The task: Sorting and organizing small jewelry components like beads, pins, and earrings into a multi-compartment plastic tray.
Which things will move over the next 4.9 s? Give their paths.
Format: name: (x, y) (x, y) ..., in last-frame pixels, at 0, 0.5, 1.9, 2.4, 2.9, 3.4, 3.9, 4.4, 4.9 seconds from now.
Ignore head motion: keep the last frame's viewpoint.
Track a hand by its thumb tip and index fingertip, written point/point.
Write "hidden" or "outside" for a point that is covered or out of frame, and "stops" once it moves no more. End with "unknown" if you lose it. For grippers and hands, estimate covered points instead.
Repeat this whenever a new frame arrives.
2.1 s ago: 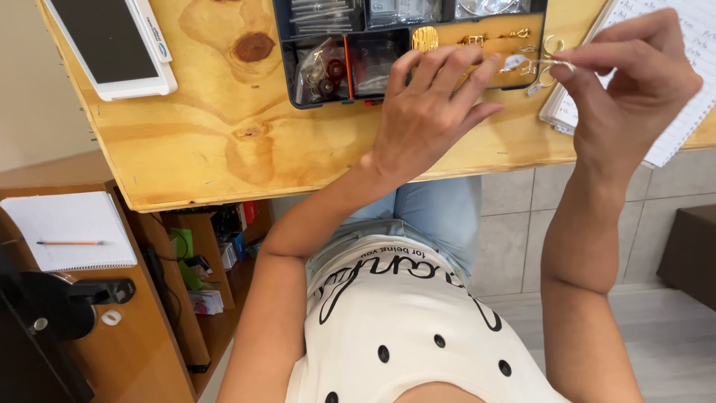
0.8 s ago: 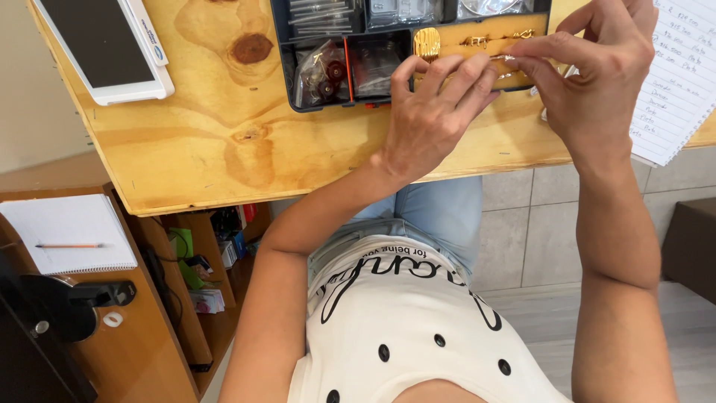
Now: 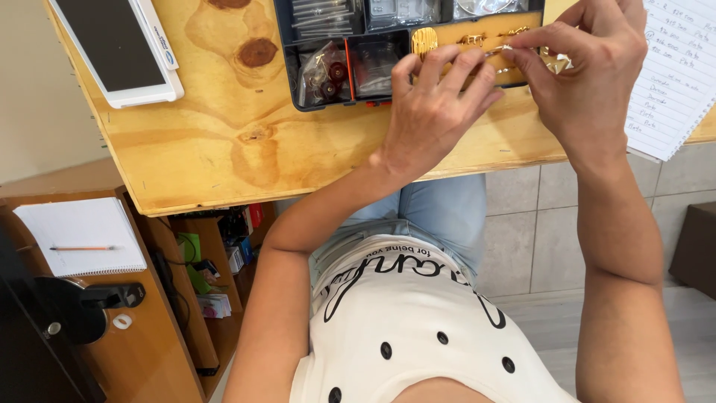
thin silver ring with tag: (505, 48) (502, 47) (508, 54) (525, 50) stops
thin silver ring with tag: (545, 76) (545, 76) (545, 76) (545, 76) (545, 76) (545, 76) (551, 74) (473, 154) (463, 155)
left hand: (505, 81)/(484, 68) (461, 29)/(467, 49) (467, 62)/(465, 69) (486, 34)/(481, 53) (481, 37)/(478, 57) (452, 143)/(437, 135) (478, 193)/(483, 181) (479, 167)/(480, 142) (464, 158)/(469, 134)
right hand: (506, 32)/(515, 39) (503, 32)/(512, 40) (514, 49)/(514, 48) (567, 70)/(572, 74) (593, 78)/(590, 77) (541, 86)/(559, 83) (551, 86)/(560, 84) (470, 163)/(475, 157) (473, 147)/(479, 151)

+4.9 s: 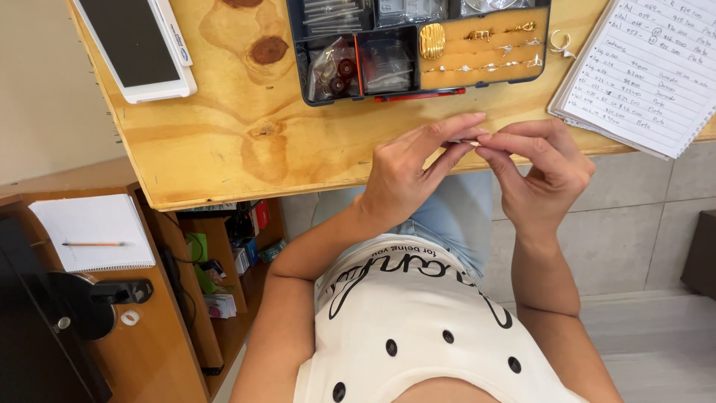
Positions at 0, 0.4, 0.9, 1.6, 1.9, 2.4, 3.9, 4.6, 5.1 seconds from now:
thin silver ring with tag: (471, 142) (485, 136) (510, 40) (484, 41) (483, 49) (490, 50) hidden (510, 47) (510, 47)
left hand: (472, 144)/(478, 119) (475, 141)/(478, 129) (488, 81)/(481, 46) (494, 72)/(477, 62) (493, 74)/(479, 60) (499, 81)/(484, 50) (446, 26)/(429, 7) (445, 55)/(440, 54) (473, 43)/(465, 45)
right hand: (481, 135)/(488, 138) (488, 132)/(500, 138) (515, 23)/(524, 34) (485, 24)/(499, 21) (485, 37)/(497, 33) (490, 36)/(499, 33) (489, 26)/(493, 28) (605, 36)/(614, 36) (565, 43)/(573, 37)

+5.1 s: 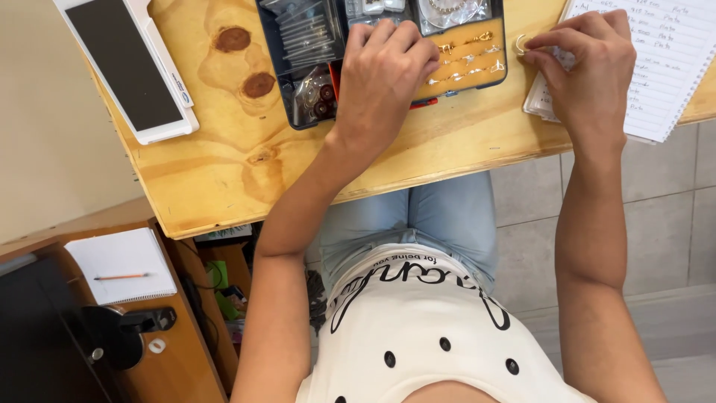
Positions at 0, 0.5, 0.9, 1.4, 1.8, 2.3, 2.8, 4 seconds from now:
black compartment organizer box: (383, 45) (383, 45) (383, 45) (383, 45) (383, 45) (383, 45) (383, 45) (379, 68)
wide silver ring with tag: (522, 45) (536, 28) (429, 52) (412, 62) (404, 64) (397, 68) stops
left hand: (432, 58)/(424, 61) (424, 61)/(412, 48) (436, 100)/(414, 62) (433, 87)/(414, 71) (424, 79)/(410, 78) (428, 98)/(405, 57) (329, 118)/(266, 79) (318, 135)/(273, 103)
right hand: (525, 47)/(530, 40) (548, 28)/(544, 24) (445, 44)/(442, 49) (432, 52)/(432, 62) (433, 49)/(435, 57) (432, 42)/(440, 38) (531, 81)/(528, 44) (485, 134)/(501, 101)

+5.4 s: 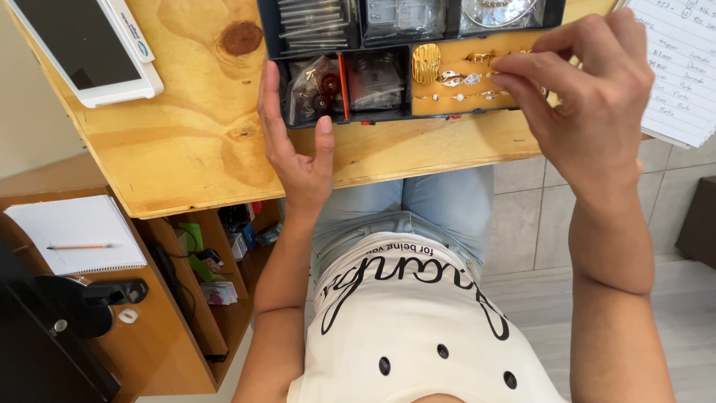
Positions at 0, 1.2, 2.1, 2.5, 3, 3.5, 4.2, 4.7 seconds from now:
wide silver ring with tag: (451, 78) hidden hidden (459, 91) hidden hidden (564, 252) (502, 188)
left hand: (323, 115)/(270, 73) (449, 55)/(441, 89) (434, 60)/(434, 55) (444, 73)/(443, 61) (561, 108)/(559, 67) unknown
right hand: (488, 56)/(499, 60) (491, 56)/(498, 69) (513, 76)/(531, 67) (511, 85)/(523, 71) (615, 56)/(658, 14) (652, 84)/(703, 111) (497, 149)/(526, 151) (479, 183)/(514, 176)

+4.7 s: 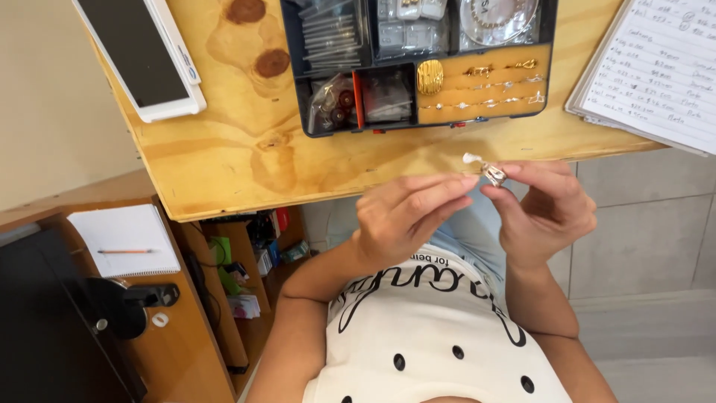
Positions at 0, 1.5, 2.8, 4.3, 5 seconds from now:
wide silver ring with tag: (493, 174) (462, 185) (451, 86) (460, 80) (456, 91)
left hand: (470, 200)/(464, 182) (444, 182)/(450, 173) (458, 108)/(443, 97) (458, 107)/(441, 86) (446, 120)/(431, 83)
right hand: (483, 181)/(514, 173) (458, 197)/(476, 179) (456, 86)/(462, 68) (460, 74)/(470, 70) (502, 72)/(526, 30)

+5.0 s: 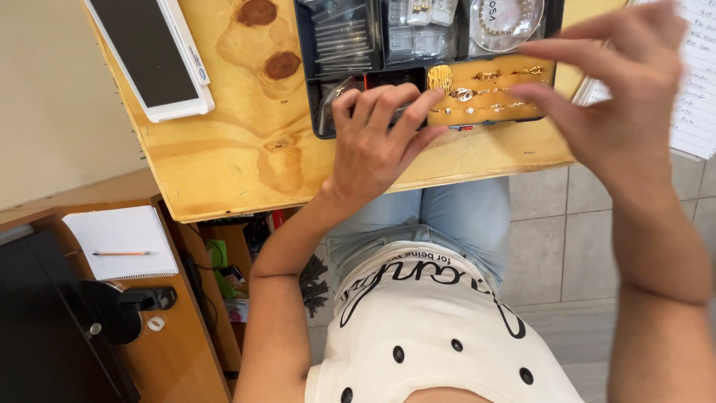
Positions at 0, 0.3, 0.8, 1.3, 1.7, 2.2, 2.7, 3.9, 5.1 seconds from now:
black compartment organizer box: (427, 58) (427, 58) (427, 58) (427, 58) (427, 58) (427, 58) (427, 58) (421, 69) (419, 17)
left hand: (448, 128)/(435, 92) (460, 116)/(460, 93) (469, 138)/(445, 68) (473, 130)/(445, 65) (473, 134)/(446, 66) (472, 135)/(443, 66) (471, 137)/(442, 67) (344, 144)/(298, 105) (343, 130)/(317, 131)
right hand: (502, 84)/(525, 45) (574, 98)/(579, 80) (507, 120)/(547, 60) (478, 83)/(497, 74) (520, 62)/(533, 51) (526, 69)/(528, 67) (525, 74)/(530, 62) (527, 142)/(552, 104) (574, 118)/(619, 84)

